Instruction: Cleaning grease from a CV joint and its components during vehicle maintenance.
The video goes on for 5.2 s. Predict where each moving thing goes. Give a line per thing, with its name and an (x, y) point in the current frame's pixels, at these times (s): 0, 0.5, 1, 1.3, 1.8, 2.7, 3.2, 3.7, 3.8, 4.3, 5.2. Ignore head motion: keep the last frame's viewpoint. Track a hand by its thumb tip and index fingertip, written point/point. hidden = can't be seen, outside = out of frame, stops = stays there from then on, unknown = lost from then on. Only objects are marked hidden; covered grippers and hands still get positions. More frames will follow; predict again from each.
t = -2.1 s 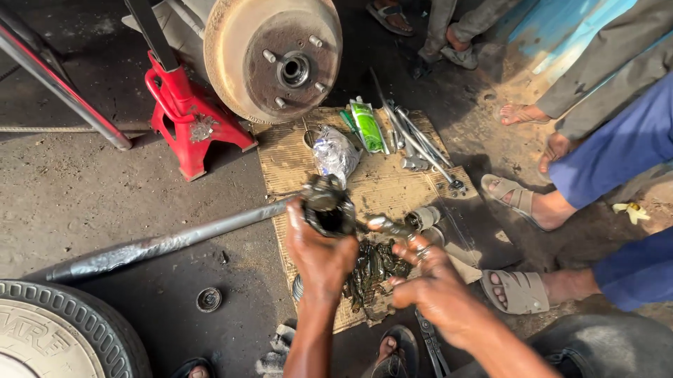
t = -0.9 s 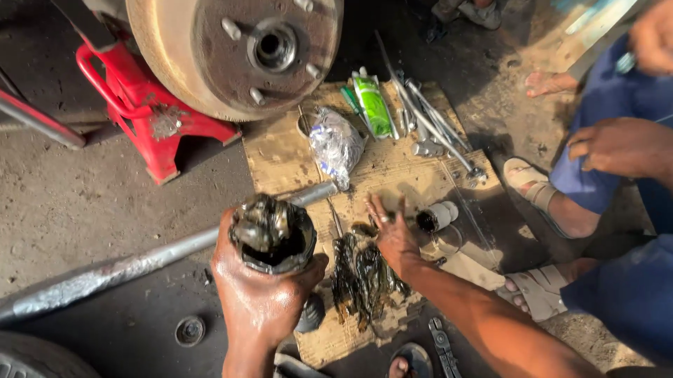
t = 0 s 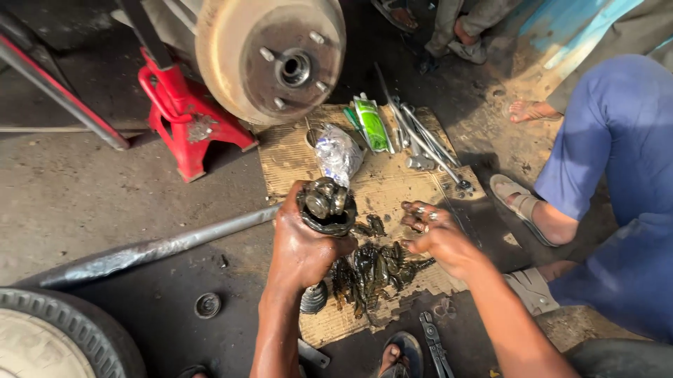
CV axle with greasy tripod joint and rubber boots: (326, 212) (319, 219) (311, 219) (328, 232) (368, 241) (324, 212) (308, 219) (321, 216) (319, 218) (324, 217) (334, 230)
grey cloth rag: (293, 365) (293, 365) (293, 365) (293, 365) (295, 368) (298, 372) (416, 230) (408, 215) (399, 219) (374, 228) (360, 236)
left hand: (353, 238)/(330, 197) (346, 249)/(322, 204) (343, 253)/(319, 206) (346, 278)/(337, 215) (381, 279)/(373, 228) (355, 249)/(333, 198) (352, 256)/(323, 198) (362, 250)/(325, 189) (362, 251)/(320, 186) (370, 244)/(332, 192) (366, 267)/(350, 216)
right hand: (416, 245)/(421, 207) (439, 260)/(424, 207) (384, 273)/(397, 250) (396, 257)/(398, 216) (410, 272)/(395, 222) (318, 376)/(328, 348) (438, 251)/(453, 203) (416, 195)/(445, 129) (412, 195)/(451, 119) (401, 217)/(421, 151) (392, 200)/(391, 157)

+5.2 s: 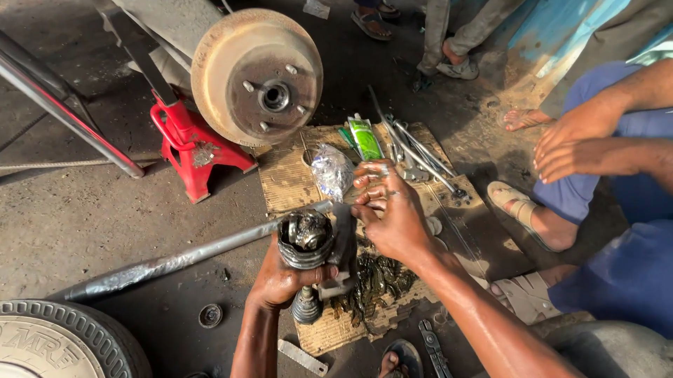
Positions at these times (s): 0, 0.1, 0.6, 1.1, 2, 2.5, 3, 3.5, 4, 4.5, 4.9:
CV axle with greasy tripod joint and rubber boots: (306, 240) (303, 237) (322, 235) (309, 223) (318, 237) (314, 254) (330, 274) (347, 230) (334, 215) (343, 227) (337, 252)
grey cloth rag: (343, 247) (336, 266) (348, 256) (339, 252) (337, 280) (368, 226) (330, 231) (427, 179) (336, 275) (412, 195) (344, 242)
left hand: (335, 273)/(323, 228) (335, 269)/(324, 228) (350, 264)/(344, 232) (339, 242)/(328, 224) (343, 272)/(338, 242) (337, 300)/(319, 205) (333, 320)/(340, 253) (383, 275)/(332, 187) (366, 266)/(303, 184) (372, 258)/(338, 194) (358, 272)/(332, 190)
right hand: (363, 211)/(359, 172) (363, 218)/(364, 177) (345, 296)/(339, 278) (350, 298)/(349, 292) (356, 281)/(352, 254) (383, 218)/(375, 218) (336, 245)/(325, 224) (435, 172)/(443, 159) (366, 282)/(326, 268) (431, 178)/(419, 167) (365, 242)/(334, 213)

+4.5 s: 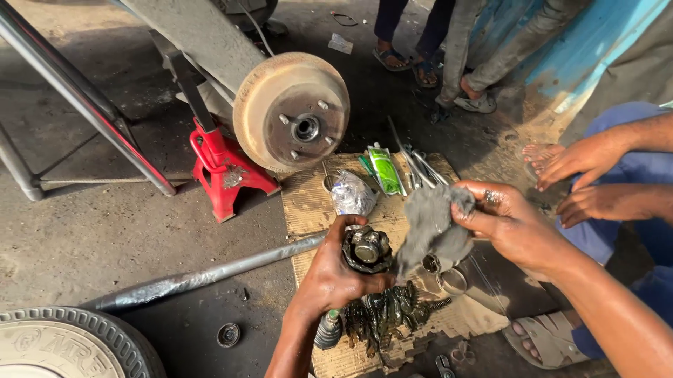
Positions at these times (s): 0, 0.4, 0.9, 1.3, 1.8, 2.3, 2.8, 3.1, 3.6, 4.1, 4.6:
CV axle with greasy tripod joint and rubber boots: (366, 252) (358, 275) (350, 284) (381, 275) (383, 264) (376, 265) (371, 259) (365, 260) (378, 265) (369, 313) (350, 311)
grey cloth rag: (434, 225) (367, 266) (361, 256) (381, 259) (428, 215) (393, 235) (422, 222) (484, 170) (421, 212) (358, 297) (349, 278)
left hand: (394, 284)/(362, 220) (379, 296)/(355, 215) (358, 267)/(350, 224) (407, 297)/(358, 211) (413, 295)/(363, 215) (415, 292)/(378, 234) (404, 290)/(383, 245) (400, 289)/(379, 250) (392, 294)/(385, 251) (387, 298)/(384, 281) (390, 311)/(387, 301)
right hand: (453, 209)/(441, 198) (387, 268)/(359, 238) (357, 279)/(361, 254) (367, 244)/(374, 215) (412, 211)/(415, 191) (387, 248)/(369, 218) (446, 224)/(429, 199) (496, 182)/(490, 159) (433, 235)/(414, 214) (413, 300)/(374, 288) (383, 283)/(372, 267)

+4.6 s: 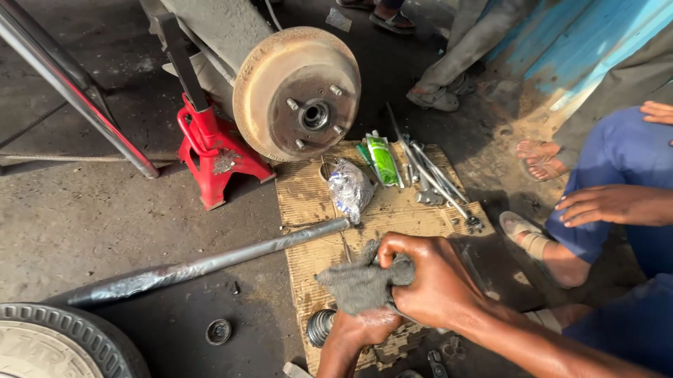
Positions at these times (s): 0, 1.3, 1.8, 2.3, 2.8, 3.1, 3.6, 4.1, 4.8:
CV axle with greasy tripod joint and rubber boots: (352, 310) (385, 271) (347, 313) (351, 317) (378, 301) (394, 292) (406, 295) (385, 275) (371, 277)
grey cloth rag: (363, 281) (438, 254) (387, 293) (388, 297) (407, 294) (429, 302) (388, 246) (506, 175) (434, 241)
left hand: (395, 310)/(391, 299) (402, 286)/(388, 252) (415, 327)/(416, 277) (413, 329)/(416, 270) (406, 320)/(407, 274) (409, 327)/(420, 275) (409, 330)/(414, 282) (400, 320)/(401, 269) (385, 302)/(395, 256)
right hand: (399, 287)/(388, 270) (463, 223)/(462, 220) (379, 274)/(390, 266) (439, 357)/(426, 337) (469, 343)/(460, 331) (473, 313)/(480, 292) (415, 232)/(431, 217) (537, 157)/(566, 162) (512, 222)/(479, 153)

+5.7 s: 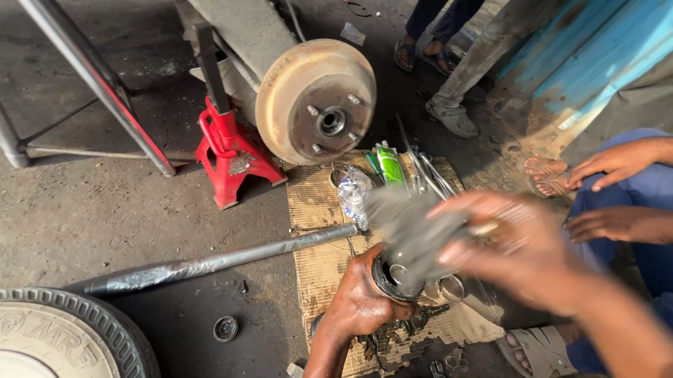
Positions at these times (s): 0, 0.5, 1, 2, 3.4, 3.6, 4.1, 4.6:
CV axle with greasy tripod joint and rubber boots: (396, 275) (403, 291) (385, 280) (391, 266) (402, 271) (415, 282) (410, 278) (410, 287)
grey cloth rag: (413, 231) (403, 270) (472, 235) (421, 246) (431, 230) (415, 237) (437, 265) (423, 263)
left hand: (410, 313)/(409, 265) (416, 323)/(419, 272) (400, 317)/(396, 269) (409, 303)/(398, 260) (412, 309)/(409, 264) (421, 318)/(423, 282) (423, 316)/(418, 273) (415, 323)/(417, 277)
right hand: (446, 259)/(431, 224) (430, 304)/(402, 260) (485, 244)/(475, 213) (413, 257)/(411, 249) (428, 234)/(425, 222) (419, 252)/(403, 231) (479, 268)/(442, 262) (462, 283)/(402, 258)

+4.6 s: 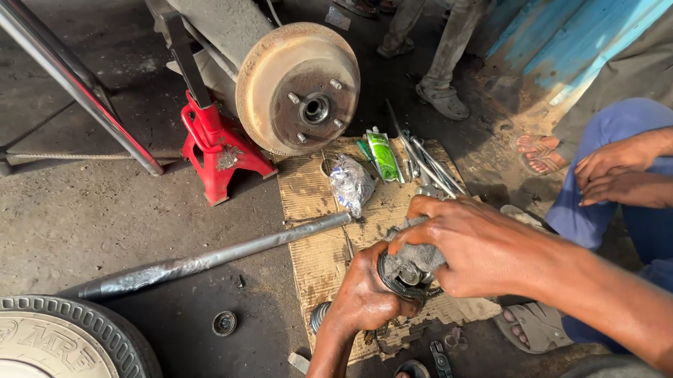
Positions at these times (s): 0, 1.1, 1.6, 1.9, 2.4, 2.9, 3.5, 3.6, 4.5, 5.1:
CV axle with greasy tripod joint and rubber boots: (404, 275) (376, 256) (363, 267) (355, 254) (373, 262) (385, 239) (398, 245) (403, 244) (390, 232) (366, 252)
grey cloth rag: (415, 250) (445, 210) (476, 215) (473, 223) (422, 246) (380, 263) (387, 259) (391, 257) stops
left hand: (410, 311)/(411, 265) (393, 299)/(389, 249) (380, 316)/(378, 244) (383, 296)/(371, 258) (392, 284)/(389, 244) (404, 283)/(389, 248) (405, 273)/(389, 237) (403, 271)/(390, 238) (400, 259)/(379, 229) (379, 296)/(379, 244)
right hand: (455, 269)/(394, 247) (439, 229)/(432, 187) (481, 236)/(465, 188) (477, 244)/(460, 204) (430, 280)/(415, 237) (419, 304)/(392, 274) (404, 307)/(398, 298) (411, 300)/(406, 294) (427, 285)/(404, 265) (426, 266)/(425, 256)

